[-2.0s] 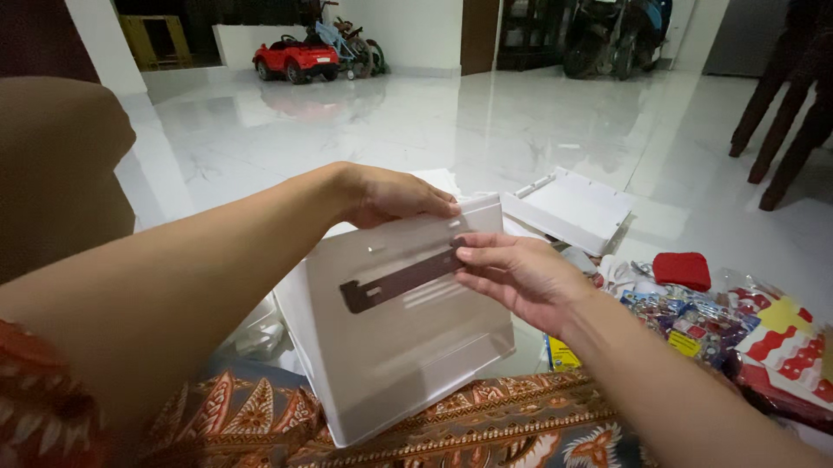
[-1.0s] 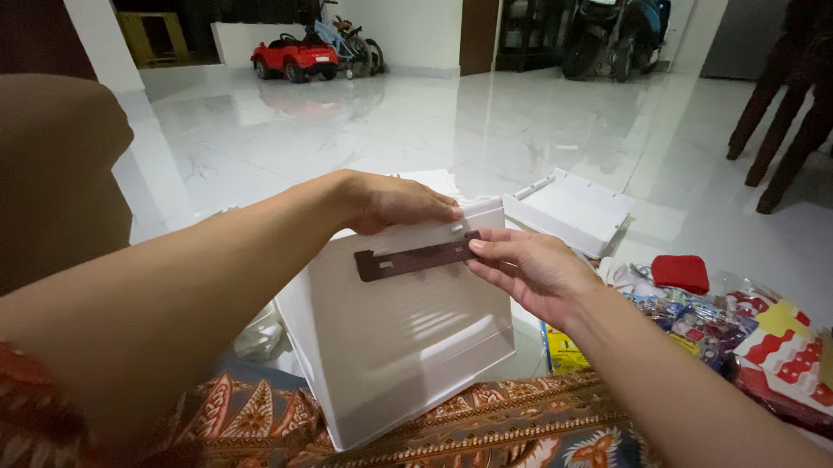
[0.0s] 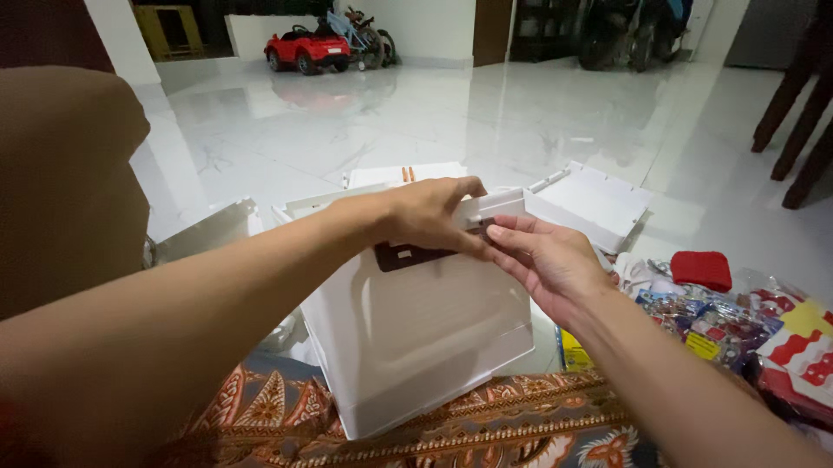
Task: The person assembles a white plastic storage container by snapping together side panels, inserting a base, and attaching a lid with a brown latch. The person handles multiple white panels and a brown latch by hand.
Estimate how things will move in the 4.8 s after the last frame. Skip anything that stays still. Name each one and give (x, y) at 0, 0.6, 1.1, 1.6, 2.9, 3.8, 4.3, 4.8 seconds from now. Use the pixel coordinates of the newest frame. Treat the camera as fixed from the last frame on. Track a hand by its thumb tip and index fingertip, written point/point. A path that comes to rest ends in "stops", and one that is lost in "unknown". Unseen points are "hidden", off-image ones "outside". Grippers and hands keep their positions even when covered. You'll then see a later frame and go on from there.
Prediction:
white plastic storage box with orange door handles: (416, 312) (417, 313) (418, 309) (417, 309) (410, 313) (408, 313) (409, 308) (412, 295)
brown plastic latch: (433, 247) (431, 261) (443, 251) (438, 249) (435, 240) (434, 242) (463, 268) (510, 285)
left hand: (484, 255)/(472, 212) (480, 229)/(474, 214) (484, 212)/(475, 217) (474, 219)/(466, 220) (368, 254)/(366, 231) (390, 240)/(387, 255) (439, 267)/(424, 252) (489, 287)/(463, 273)
right hand: (501, 229)/(492, 222) (495, 230)/(484, 232) (501, 216)/(493, 220) (496, 215)/(489, 222) (406, 249)/(395, 258) (398, 248)/(388, 260) (483, 216)/(511, 291) (517, 245)/(506, 281)

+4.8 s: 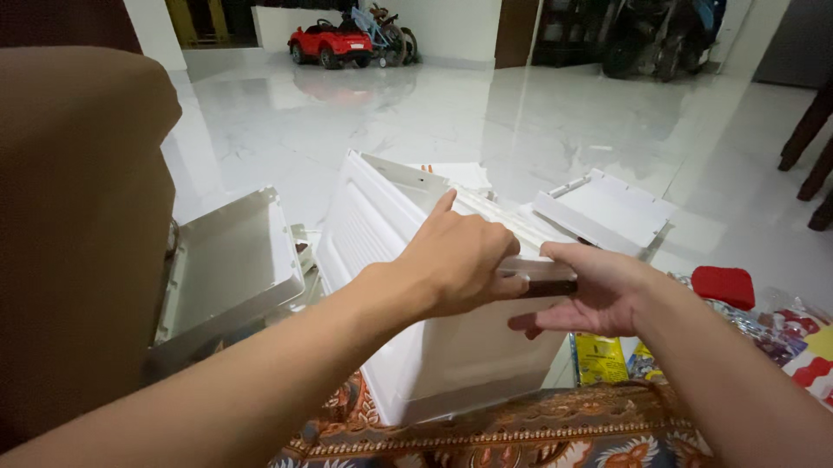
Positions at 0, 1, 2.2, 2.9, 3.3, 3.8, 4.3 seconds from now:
white plastic storage box with orange door handles: (436, 292) (440, 286) (451, 252) (449, 243) (472, 264) (482, 275) (474, 281)
brown plastic latch: (536, 287) (570, 249) (560, 279) (406, 339) (389, 305) (379, 281) (367, 283)
left hand: (518, 288)/(491, 273) (421, 203)/(402, 178) (383, 303)/(390, 295) (375, 187)/(391, 158) (396, 195)/(418, 178) (412, 284)/(350, 224) (401, 285)/(341, 249)
right hand: (545, 247)/(530, 283) (556, 237)/(555, 259) (544, 142)/(595, 134) (553, 252)/(550, 264) (544, 301)/(536, 304) (516, 293)/(513, 324) (528, 256)/(552, 301)

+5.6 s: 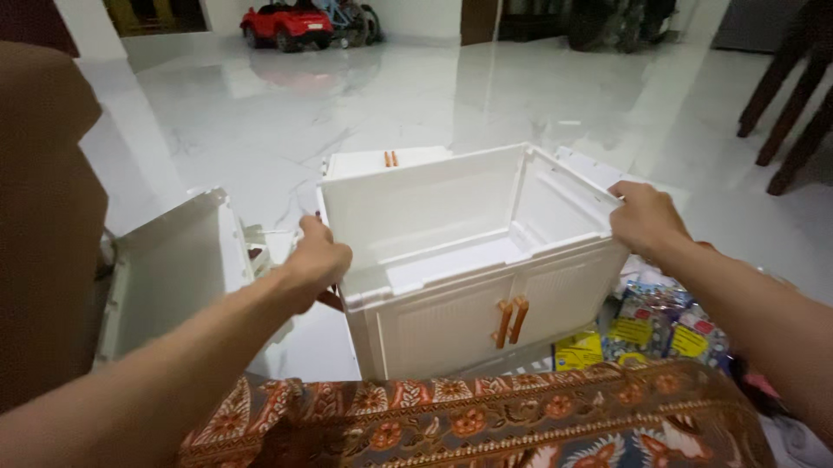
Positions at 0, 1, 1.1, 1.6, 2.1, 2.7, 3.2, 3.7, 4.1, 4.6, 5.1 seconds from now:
white plastic storage box with orange door handles: (471, 260) outside outside outside outside outside outside outside outside (702, 278) (702, 278)
brown plastic latch: (328, 266) hidden hidden hidden hidden hidden hidden hidden (726, 164) (700, 180) (700, 180)
left hand: (346, 252)/(321, 227) (648, 188)/(649, 147) (659, 194)/(653, 152) (676, 201)/(666, 190) (712, 169)/(685, 172) (681, 202)/(677, 203) (665, 206)/(652, 196) (725, 187)/(691, 199) (751, 189)/(721, 200) (715, 196)/(681, 193) (509, 242)/(492, 232)
right hand: (626, 214)/(609, 198) outside outside outside outside outside outside outside outside outside (611, 230)/(605, 205)

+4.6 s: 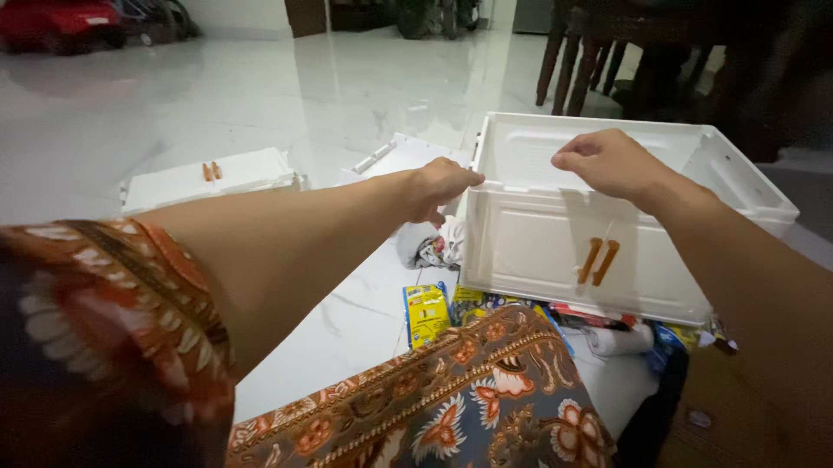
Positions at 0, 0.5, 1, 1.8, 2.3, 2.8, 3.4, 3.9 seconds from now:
white plastic panel with folding side flaps: (414, 162) (414, 162) (414, 162) (405, 180) (410, 182) (391, 171) (229, 126) (189, 243)
left hand: (482, 177)/(465, 176) (314, 255)/(306, 246) (224, 285)/(221, 280) (249, 282)/(240, 258) (253, 283)/(246, 261) (278, 244)/(262, 245) (234, 144)/(269, 162) (65, 259)/(105, 278)
right hand: (557, 162)/(559, 161) (402, 225)/(398, 200) (365, 246)/(383, 229) (415, 232)/(430, 200) (422, 220)/(426, 203) (385, 206)/(386, 187) (245, 198)/(238, 169) (277, 184)/(300, 147)

